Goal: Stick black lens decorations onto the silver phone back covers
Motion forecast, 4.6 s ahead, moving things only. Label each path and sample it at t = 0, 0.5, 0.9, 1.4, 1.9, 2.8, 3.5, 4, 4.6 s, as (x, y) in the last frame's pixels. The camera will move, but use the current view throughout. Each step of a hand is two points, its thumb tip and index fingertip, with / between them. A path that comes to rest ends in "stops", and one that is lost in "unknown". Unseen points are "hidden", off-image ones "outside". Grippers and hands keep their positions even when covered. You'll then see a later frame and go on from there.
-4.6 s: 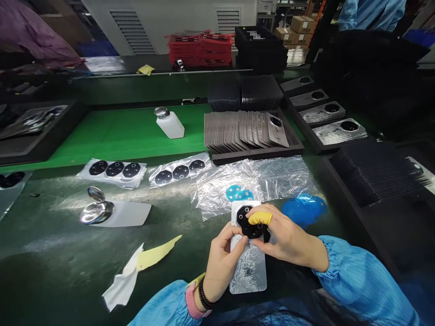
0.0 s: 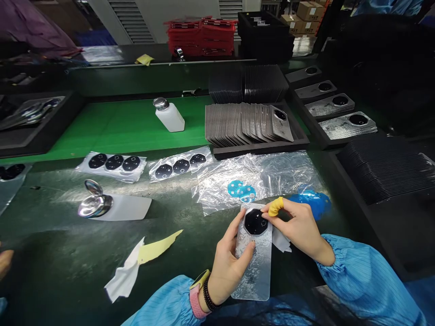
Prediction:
silver phone back cover: (254, 253) (254, 253) (254, 255) (254, 255) (254, 258) (252, 256) (256, 252) (259, 256) (261, 261)
black lens decoration: (256, 222) (257, 223) (257, 224) (256, 225) (256, 225) (255, 225) (257, 233) (259, 240) (262, 249)
left hand: (252, 238)/(243, 209) (252, 235)/(245, 210) (251, 233)/(246, 211) (251, 232)/(247, 212) (251, 234)/(244, 212) (248, 233)/(238, 207) (250, 243)/(248, 228) (252, 248)/(251, 240) (255, 259)/(260, 235)
right hand: (263, 210)/(272, 220) (263, 210)/(274, 223) (263, 211)/(272, 224) (264, 214)/(271, 231) (268, 218)/(273, 237) (267, 222)/(266, 239) (272, 221)/(271, 224) (268, 233)/(280, 248) (269, 241)/(263, 250)

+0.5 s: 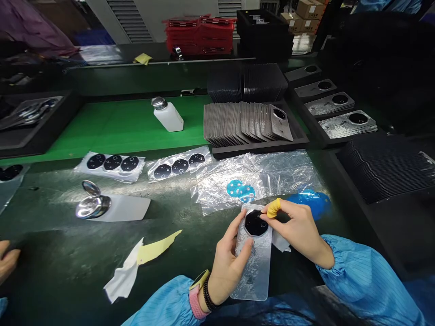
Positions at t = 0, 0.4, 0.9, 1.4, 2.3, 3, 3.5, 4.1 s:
silver phone back cover: (254, 253) (253, 255) (253, 255) (253, 258) (252, 256) (255, 252) (258, 256) (260, 261)
black lens decoration: (256, 223) (256, 224) (255, 225) (255, 225) (254, 225) (256, 233) (258, 240) (261, 249)
left hand: (251, 235)/(245, 210) (251, 233)/(245, 211) (251, 232)/(247, 211) (250, 233)/(244, 211) (247, 233)/(237, 207) (249, 243)/(247, 228) (252, 248)/(251, 240) (255, 259)/(259, 235)
right hand: (263, 209)/(273, 222) (262, 211)/(271, 224) (263, 214)/(270, 231) (267, 217)/(272, 237) (266, 221)/(265, 239) (271, 221)/(270, 223) (267, 233)/(279, 248) (267, 242)/(262, 250)

